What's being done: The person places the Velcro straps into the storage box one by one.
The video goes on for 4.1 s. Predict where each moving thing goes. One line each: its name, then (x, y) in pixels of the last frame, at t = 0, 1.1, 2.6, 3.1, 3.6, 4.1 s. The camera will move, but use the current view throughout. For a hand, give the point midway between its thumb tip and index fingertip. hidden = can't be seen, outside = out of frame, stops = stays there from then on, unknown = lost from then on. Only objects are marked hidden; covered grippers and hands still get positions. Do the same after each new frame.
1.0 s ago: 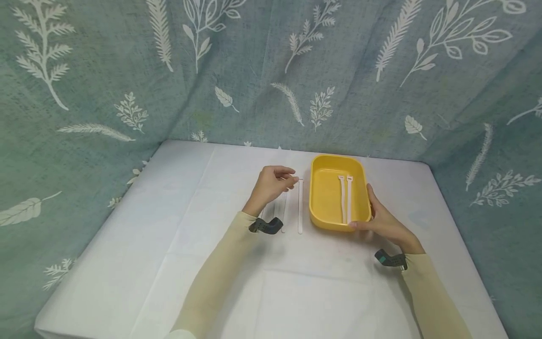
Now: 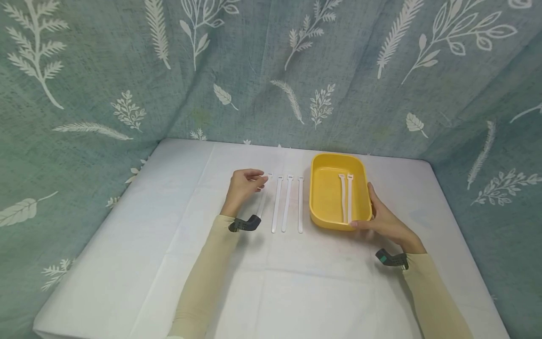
left hand: (255, 175) (254, 187) (252, 192) (250, 191) (251, 189) (253, 188)

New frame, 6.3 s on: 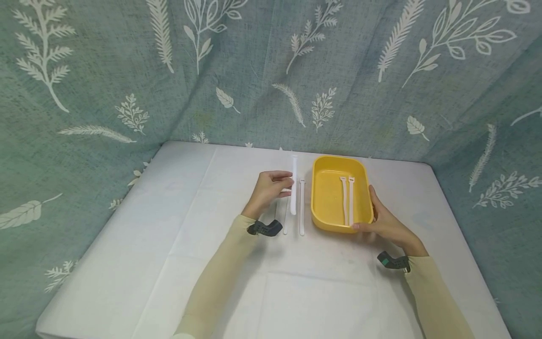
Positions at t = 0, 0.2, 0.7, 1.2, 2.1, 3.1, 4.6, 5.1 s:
white Velcro strap: (294, 186) (298, 184) (308, 182) (319, 181) (334, 186) (339, 192) (338, 200) (338, 200)
left hand: (282, 178) (287, 177) (296, 175) (307, 174) (322, 180) (326, 187) (324, 200) (324, 200)

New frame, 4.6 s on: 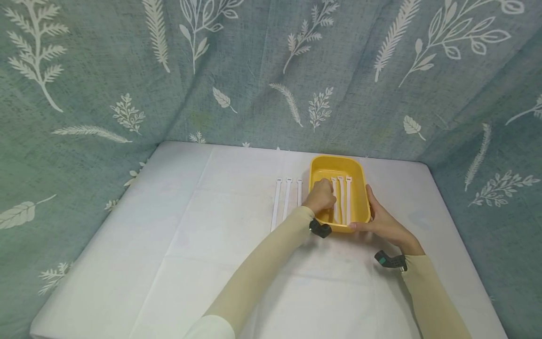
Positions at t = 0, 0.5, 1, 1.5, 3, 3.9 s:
left hand: (321, 200) (322, 200) (321, 199) (324, 190) (264, 180) (262, 193)

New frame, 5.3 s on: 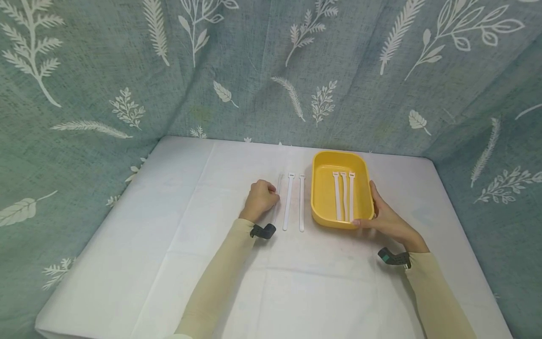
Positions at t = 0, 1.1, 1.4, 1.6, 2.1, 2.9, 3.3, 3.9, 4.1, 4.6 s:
white Velcro strap: (278, 199) (275, 198) (276, 195) (276, 194) (278, 190) (287, 188) (292, 185) (301, 181) (303, 180) (310, 178)
left hand: (266, 194) (263, 188) (264, 186) (264, 185) (266, 183) (275, 180) (280, 177) (288, 172) (291, 172) (298, 170)

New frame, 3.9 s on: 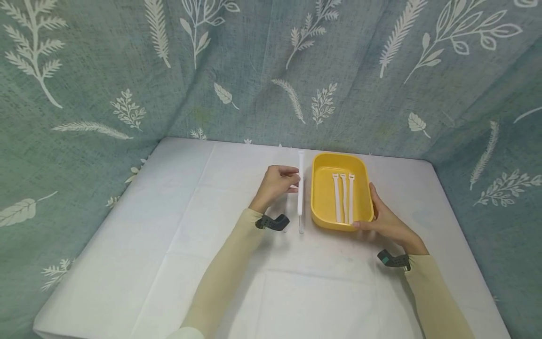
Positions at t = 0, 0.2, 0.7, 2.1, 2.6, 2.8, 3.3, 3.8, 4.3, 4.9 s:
white Velcro strap: (301, 183) (303, 182) (310, 180) (328, 182) (331, 185) (331, 187) (334, 190) (333, 194) (336, 196) (339, 198)
left hand: (288, 174) (291, 173) (298, 172) (315, 174) (319, 178) (319, 179) (319, 182) (317, 191) (320, 192) (324, 190)

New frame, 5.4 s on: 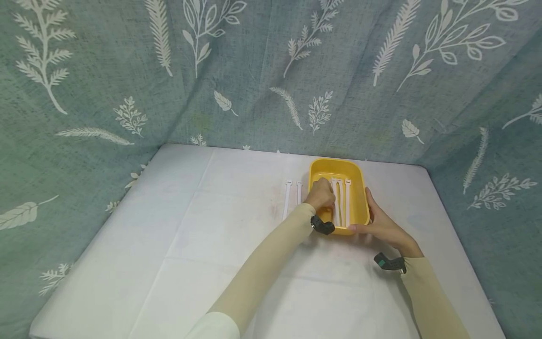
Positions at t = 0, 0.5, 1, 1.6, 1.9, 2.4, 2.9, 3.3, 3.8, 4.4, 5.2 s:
left hand: (321, 199) (320, 201) (329, 190) (302, 172) (287, 171) (275, 174) (272, 181) (271, 187) (272, 194) (274, 198) (275, 201)

